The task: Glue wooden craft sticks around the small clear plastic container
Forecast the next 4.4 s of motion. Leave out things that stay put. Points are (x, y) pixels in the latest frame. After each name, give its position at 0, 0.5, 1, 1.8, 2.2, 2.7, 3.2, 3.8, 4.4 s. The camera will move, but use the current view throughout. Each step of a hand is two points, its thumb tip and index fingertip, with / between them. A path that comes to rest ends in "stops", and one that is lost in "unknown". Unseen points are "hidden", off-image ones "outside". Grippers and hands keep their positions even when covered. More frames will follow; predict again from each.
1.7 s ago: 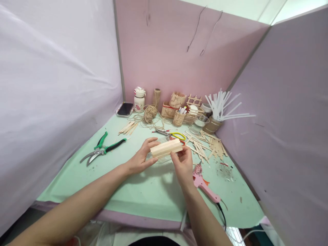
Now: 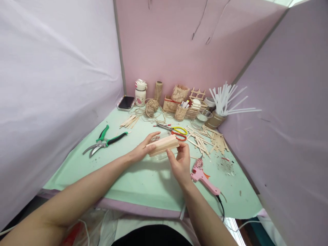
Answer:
clear plastic container with craft sticks glued on: (162, 147) (159, 141) (159, 140) (157, 148) stops
left hand: (156, 145)/(160, 132) (157, 145)/(153, 127) (160, 149)/(153, 126) (159, 158)/(154, 128) (160, 156)/(156, 129) stops
right hand: (169, 149)/(174, 144) (173, 148)/(173, 144) (168, 148)/(167, 143) (164, 152)/(162, 155) stops

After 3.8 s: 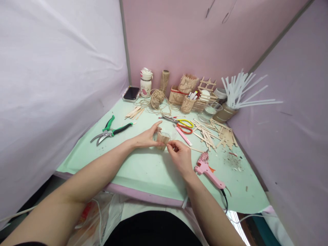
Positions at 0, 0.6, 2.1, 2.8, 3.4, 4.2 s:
left hand: (164, 146)/(162, 121) (164, 146)/(162, 121) (164, 146)/(162, 121) (160, 146)/(162, 121) (158, 144)/(163, 124) (157, 141)/(163, 123)
right hand: (169, 144)/(166, 146) (169, 144)/(166, 147) (168, 144)/(166, 145) (194, 153)/(199, 153) (207, 159)/(204, 156) (228, 223)/(227, 227)

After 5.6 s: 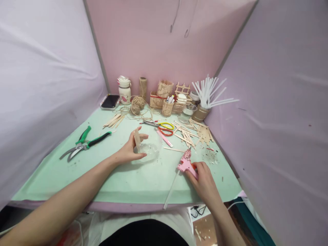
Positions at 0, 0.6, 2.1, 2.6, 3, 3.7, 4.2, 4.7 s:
clear plastic container with craft sticks glued on: (146, 148) (149, 147) (133, 147) (141, 150) (144, 150) (147, 151) stops
pink hot glue gun: (187, 165) (199, 162) (191, 165) stops
single wooden craft stick: hidden hidden (133, 167) (115, 151) (119, 150) (125, 161) (130, 157) (123, 159)
left hand: (147, 154)/(142, 128) (148, 155)/(145, 128) (136, 166)/(140, 167) (118, 153)/(121, 154) (121, 153)/(124, 151) (123, 159)/(127, 156) (124, 154)/(124, 149) (120, 153)/(122, 152)
right hand: (187, 168)/(191, 167) (200, 154)/(204, 151) (134, 155)/(137, 160) (146, 148)/(147, 144) (152, 152)/(149, 153) (128, 170)/(132, 176) (134, 168)/(138, 177) (161, 165)/(161, 166)

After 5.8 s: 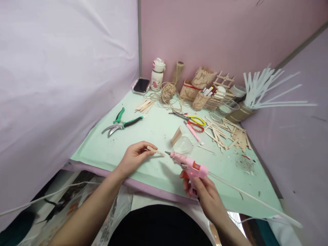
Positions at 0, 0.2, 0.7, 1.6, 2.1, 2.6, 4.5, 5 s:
pink hot glue gun: (191, 168) (183, 169) (183, 169) (187, 170) (181, 170) (180, 171) hidden (174, 171)
left hand: (156, 151)/(157, 148) (155, 151)/(157, 150) (155, 151)/(156, 150) (152, 146)/(153, 146) (152, 151)/(155, 150) (154, 156)/(159, 155) (153, 159)/(159, 156) (153, 159)/(159, 157)
right hand: (193, 174)/(182, 177) (183, 176)/(175, 176) (182, 176)/(175, 178) (187, 178)/(178, 181) (181, 178)/(173, 176) (179, 181)/(173, 174) unknown

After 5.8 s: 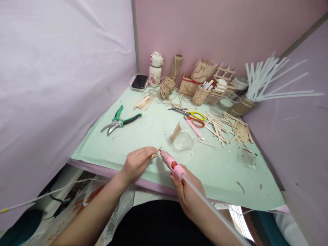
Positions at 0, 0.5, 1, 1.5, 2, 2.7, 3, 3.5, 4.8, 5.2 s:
single wooden craft stick: (156, 152) (153, 146) (153, 147) (153, 149) stops
left hand: (153, 156)/(159, 154) (150, 147)/(150, 142) (152, 147)/(154, 147) (152, 149)/(155, 150) stops

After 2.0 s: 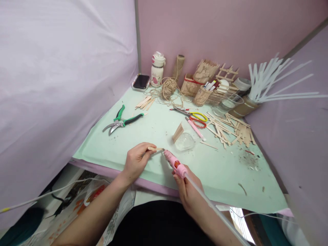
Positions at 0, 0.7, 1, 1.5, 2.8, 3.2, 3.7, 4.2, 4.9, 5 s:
pink hot glue gun: (175, 164) (174, 168) (175, 167) (174, 168) (172, 171) (172, 171) (174, 169) stops
right hand: (176, 173)/(172, 170) (175, 179)/(171, 171) (175, 177)/(172, 172) (175, 177)/(172, 173) (173, 180)/(171, 175) (172, 180)/(171, 176) (174, 178)/(171, 174) stops

